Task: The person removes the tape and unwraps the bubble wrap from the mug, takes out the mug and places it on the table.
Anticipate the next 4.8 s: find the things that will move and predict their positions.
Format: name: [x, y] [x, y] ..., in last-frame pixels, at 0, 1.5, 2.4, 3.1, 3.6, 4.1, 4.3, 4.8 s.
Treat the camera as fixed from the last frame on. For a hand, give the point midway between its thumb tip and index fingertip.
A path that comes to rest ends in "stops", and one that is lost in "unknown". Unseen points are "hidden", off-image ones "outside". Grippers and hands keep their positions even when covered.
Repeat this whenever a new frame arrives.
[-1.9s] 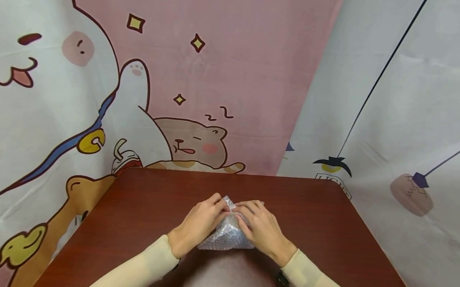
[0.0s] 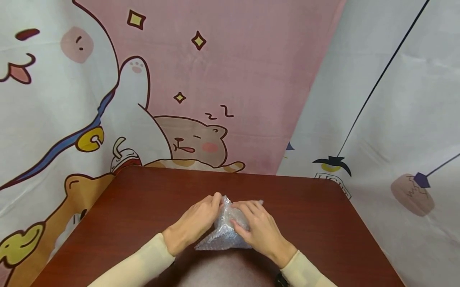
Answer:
clear bubble wrap sheet: [228, 228] [233, 228] [236, 228] [242, 228] [247, 228] stops
left hand: [226, 208] [231, 212] [238, 223] stops
right hand: [237, 215] [249, 211] [252, 210] [268, 210] [280, 210] [289, 212] [292, 214] [295, 218]

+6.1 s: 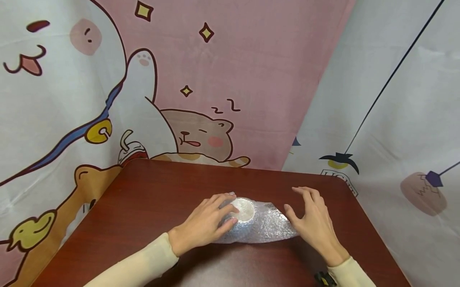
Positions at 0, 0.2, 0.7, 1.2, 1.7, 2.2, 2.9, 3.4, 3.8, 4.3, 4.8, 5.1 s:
clear bubble wrap sheet: [252, 223] [252, 223] [249, 223] [243, 224] [241, 224] [240, 224] [240, 224] [238, 223] [237, 224] [235, 224] [231, 224] [229, 224]
left hand: [242, 218] [242, 218] [243, 218] [242, 218] [242, 218] [243, 218] [243, 218] [240, 214] [238, 213] [234, 210] [227, 206] [219, 201]
right hand: [295, 199] [287, 198] [263, 206] [250, 214] [246, 216] stops

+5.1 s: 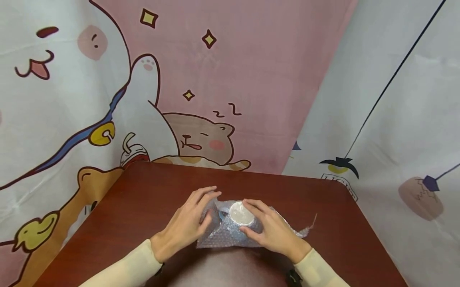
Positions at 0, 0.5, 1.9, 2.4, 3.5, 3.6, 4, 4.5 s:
left hand: [220, 203] [203, 200] [190, 209] [198, 203] [240, 205] stops
right hand: [246, 216] [247, 215] [246, 215] [246, 215] [244, 208] [244, 207] [244, 197] [243, 199]

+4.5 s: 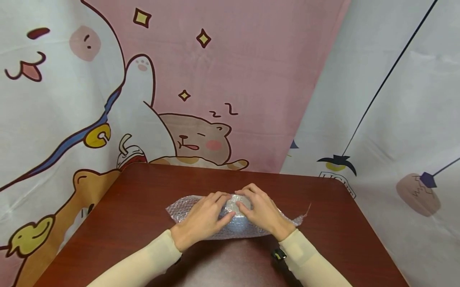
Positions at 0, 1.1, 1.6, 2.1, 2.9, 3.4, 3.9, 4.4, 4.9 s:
clear bubble wrap sheet: [234, 220] [234, 220] [235, 220] [235, 221] [236, 225] [236, 231] stops
right hand: [241, 199] [243, 201] [245, 201] [249, 203] [252, 216] [253, 233] [253, 244] [252, 240] [252, 233]

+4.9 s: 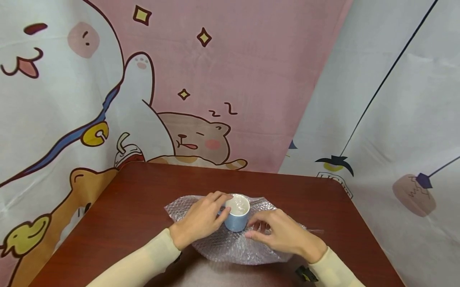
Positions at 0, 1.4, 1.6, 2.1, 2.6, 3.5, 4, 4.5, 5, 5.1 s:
left hand: [237, 204] [235, 204] [235, 203] [233, 203] [233, 203] [235, 201] [237, 196] [239, 201] [240, 188] [239, 186]
right hand: [251, 232] [251, 221] stops

